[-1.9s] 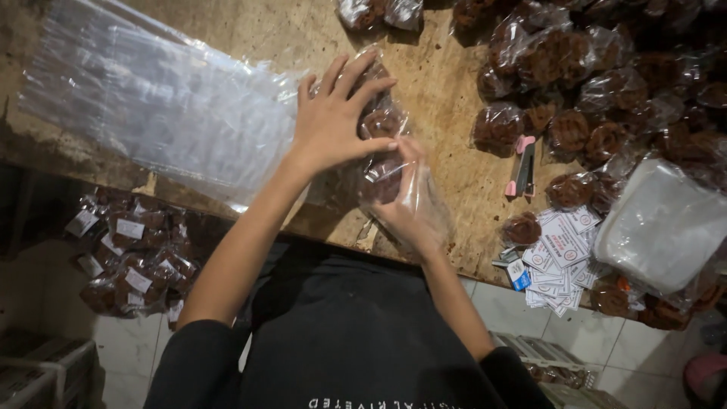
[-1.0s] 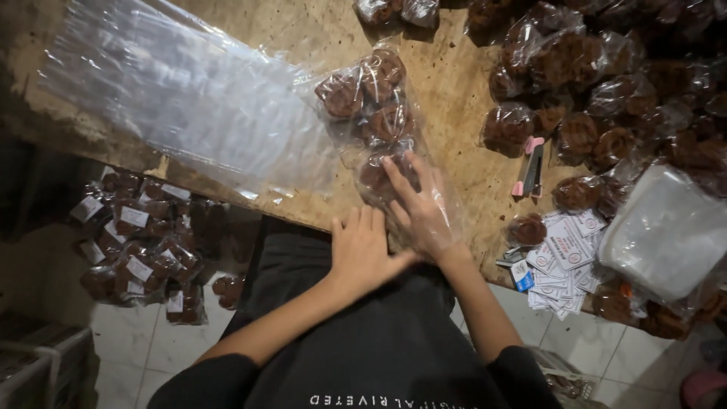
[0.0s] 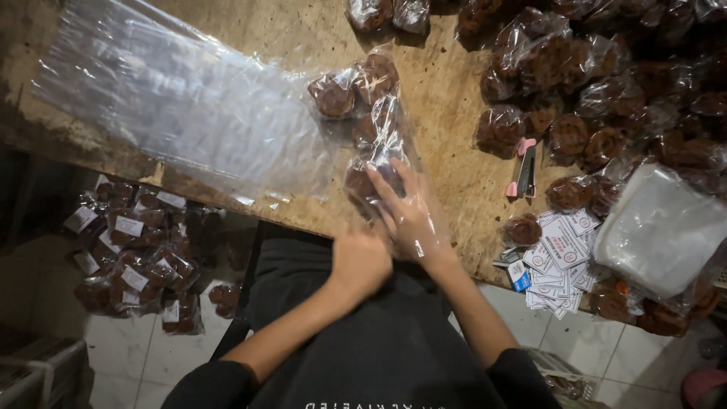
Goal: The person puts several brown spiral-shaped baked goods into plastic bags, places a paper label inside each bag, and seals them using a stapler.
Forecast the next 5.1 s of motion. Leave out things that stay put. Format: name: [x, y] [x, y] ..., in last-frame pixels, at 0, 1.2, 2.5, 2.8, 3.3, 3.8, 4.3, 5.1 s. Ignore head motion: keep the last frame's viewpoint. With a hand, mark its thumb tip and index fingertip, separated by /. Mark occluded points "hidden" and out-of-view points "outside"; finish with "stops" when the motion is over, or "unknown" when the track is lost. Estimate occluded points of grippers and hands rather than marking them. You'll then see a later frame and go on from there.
clear plastic bag: [375, 142] [380, 172] [373, 162] [370, 165] [388, 167] [385, 161] [382, 175] [392, 177]
wrapped brown spiral cake: [500, 128] [506, 128] hidden [482, 161] stops
wrapped brown spiral cake: hidden hidden [449, 59] [504, 126] [429, 194] [413, 168] [409, 172] [412, 179]
left hand: [387, 242]/[382, 239] [386, 187]/[393, 152] [385, 183]/[393, 146] [437, 265]/[434, 191] [453, 236]/[469, 205] [455, 240]/[471, 220] [394, 191]/[416, 168] [396, 200]/[411, 159]
right hand: [379, 199]/[369, 166] [485, 142]/[523, 111] [435, 81]/[468, 32] [492, 125]/[505, 111] [436, 200]/[443, 180] [427, 191]/[441, 176] [411, 197]/[426, 179] [433, 243]/[424, 223]

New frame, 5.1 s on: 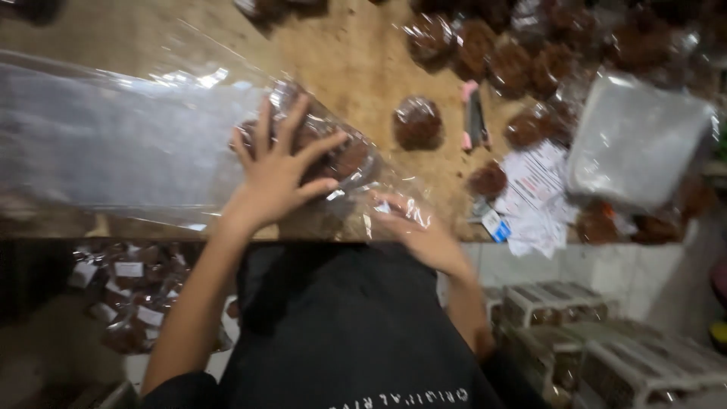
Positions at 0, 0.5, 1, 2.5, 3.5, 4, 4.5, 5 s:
clear plastic bag: [329, 159] [310, 146] [317, 151] [327, 165] [334, 181] [335, 212] [355, 201] [350, 189]
white printed paper label: hidden hidden [545, 178] [336, 165] [334, 197] hidden hidden hidden
left hand: [339, 182]/[345, 135] [332, 182]/[343, 137] [331, 179]/[340, 136] [403, 238]/[397, 230] [320, 138]/[332, 132] [361, 175]/[350, 163] [362, 203]/[359, 190] [365, 200]/[351, 156]
right hand: [393, 215]/[380, 196] [536, 183]/[565, 181] [552, 183]/[559, 171] [351, 200]/[355, 190] [349, 192]/[376, 139] [354, 229]/[345, 217] [389, 205]/[398, 167] [374, 156]/[354, 173]

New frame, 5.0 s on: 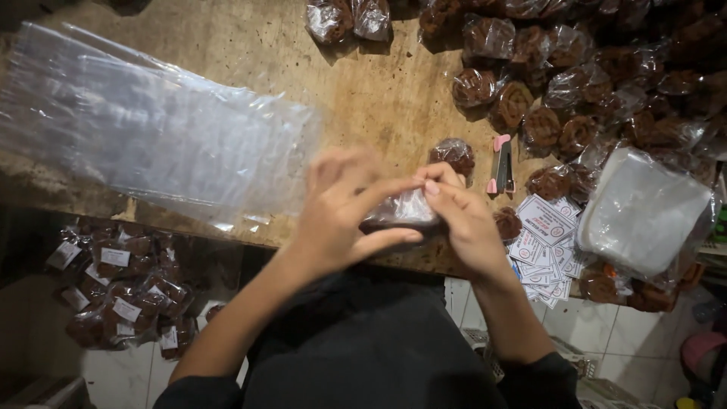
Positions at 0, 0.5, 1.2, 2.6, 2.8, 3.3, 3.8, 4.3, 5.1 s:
clear plastic bag: [400, 218] [389, 213] [391, 234] [287, 281] hidden hidden hidden hidden hidden
clear plastic bag: hidden hidden hidden hidden hidden [305, 158] [273, 159] [274, 157] [294, 171]
pink and black stapler: [500, 165] [500, 165] [496, 160] [463, 150] [465, 207] stops
white printed paper label: hidden [392, 224] [399, 220] [304, 284] hidden hidden hidden hidden hidden
left hand: [417, 231]/[413, 189] [394, 150]/[392, 136] [392, 191]/[390, 185] [288, 293]/[308, 235] [303, 246]/[289, 225] [359, 198]/[337, 191] [301, 183]/[273, 214] [341, 197]/[327, 182] [332, 207]/[331, 199]
right hand: [426, 192]/[401, 204] [402, 177]/[402, 194] [489, 154]/[491, 148] [434, 142]/[448, 142] [475, 87]/[495, 86] [445, 12]/outside [414, 159]/[431, 125] [436, 84]/[457, 75] [365, 243]/[347, 198]

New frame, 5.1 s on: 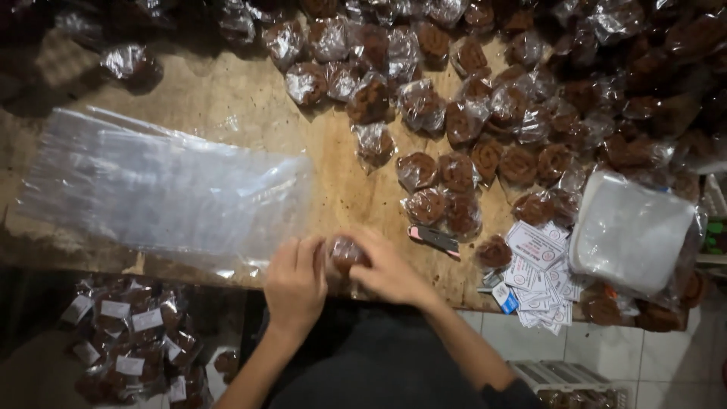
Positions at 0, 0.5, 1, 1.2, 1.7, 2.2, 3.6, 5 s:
clear plastic bag: [284, 216] [270, 205] [282, 195] [298, 198] [312, 210] [300, 219] [310, 202] [311, 188]
wrapped brown spiral cake: [345, 256] [316, 258] hidden hidden hidden hidden [285, 204] [293, 186]
wrapped brown spiral cake: [425, 206] [411, 217] [380, 262] [356, 232] [341, 240] [322, 232] [319, 188] [317, 161]
wrapped brown spiral cake: hidden hidden hidden hidden hidden hidden [405, 160] [347, 208]
left hand: [321, 247]/[320, 240] [327, 255]/[319, 243] [333, 247]/[331, 239] [347, 258]/[353, 248] [353, 262]/[355, 227] [338, 252]/[331, 218] [333, 223]/[338, 181] [328, 253]/[315, 234]
right hand: [355, 279]/[335, 237] [404, 237]/[412, 197] [379, 276]/[370, 235] [356, 243]/[361, 212] [417, 200]/[430, 196] [342, 162]/[351, 133] [399, 181]/[410, 130] [330, 218]/[353, 189]

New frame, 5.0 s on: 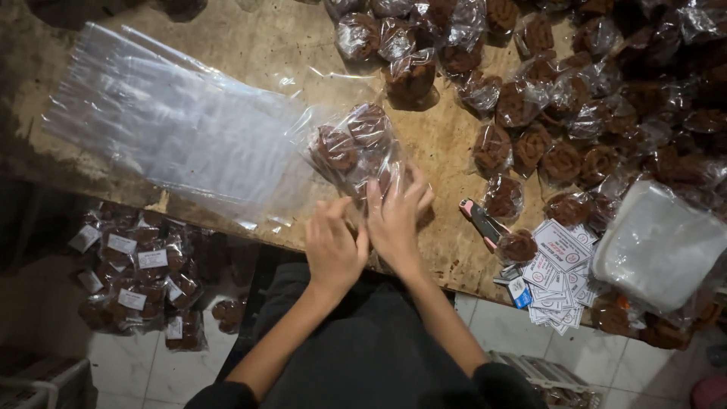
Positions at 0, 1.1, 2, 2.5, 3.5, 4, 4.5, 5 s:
clear plastic bag: [352, 153] [355, 156] [372, 173] [355, 124] [357, 129] [353, 135] [358, 147] [361, 159]
wrapped brown spiral cake: [335, 149] [335, 149] [325, 134] [311, 84] [312, 92] [312, 92] [314, 102] [310, 119]
wrapped brown spiral cake: [367, 124] [367, 124] [369, 109] [352, 70] [352, 68] [352, 68] [354, 72] [345, 95]
wrapped brown spiral cake: [386, 180] [384, 195] hidden hidden [359, 119] [359, 119] [361, 124] [362, 135]
wrapped brown spiral cake: [492, 149] [492, 149] [492, 149] [492, 149] [451, 184] [375, 204] [362, 177] [369, 182]
left hand: [358, 223]/[351, 201] [369, 223]/[356, 211] [382, 174]/[388, 141] [365, 149]/[371, 106] [390, 217]/[393, 203] [383, 220]/[390, 213] [370, 243]/[356, 235] [357, 171]/[364, 133]
right hand: [367, 188]/[394, 161] [374, 218]/[394, 180] [373, 191]/[387, 150] [476, 196]/[501, 188] [439, 211]/[444, 166] [390, 198]/[378, 197] [362, 196]/[378, 156] [362, 209]/[386, 155]

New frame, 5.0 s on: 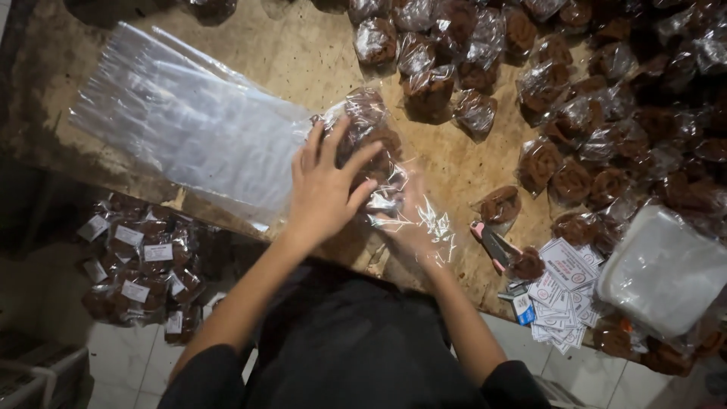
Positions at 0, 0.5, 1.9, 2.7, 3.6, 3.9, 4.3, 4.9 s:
clear plastic bag: [375, 170] [371, 181] [385, 188] [396, 183] [396, 189] [397, 179] [398, 185] [381, 172]
white printed paper label: hidden hidden hidden hidden hidden hidden [583, 269] [601, 271]
wrapped brown spiral cake: [328, 129] [323, 147] [343, 153] [343, 153] [342, 164] [347, 154] [348, 157] [336, 142]
wrapped brown spiral cake: [363, 108] [357, 118] [363, 120] [363, 120] [363, 126] [368, 115] [369, 120] [360, 108]
wrapped brown spiral cake: [381, 193] hidden [386, 202] [386, 202] [398, 220] hidden hidden hidden
wrapped brown spiral cake: [474, 112] [471, 109] [433, 253] [401, 182] [400, 173] [398, 168] [398, 176] [390, 171]
left hand: [371, 182]/[380, 147] [377, 195]/[384, 163] [434, 250]/[454, 219] [479, 263]/[493, 242] [409, 201]/[423, 169] [405, 206]/[425, 180] [402, 203]/[425, 177] [405, 240]/[416, 189]
right hand: [371, 219]/[398, 168] [441, 131]/[455, 112] [456, 273]/[441, 247] [429, 197]/[432, 188] [420, 213]/[426, 187] [483, 247]/[473, 238] [581, 277]/[604, 281] [597, 292]/[597, 282]

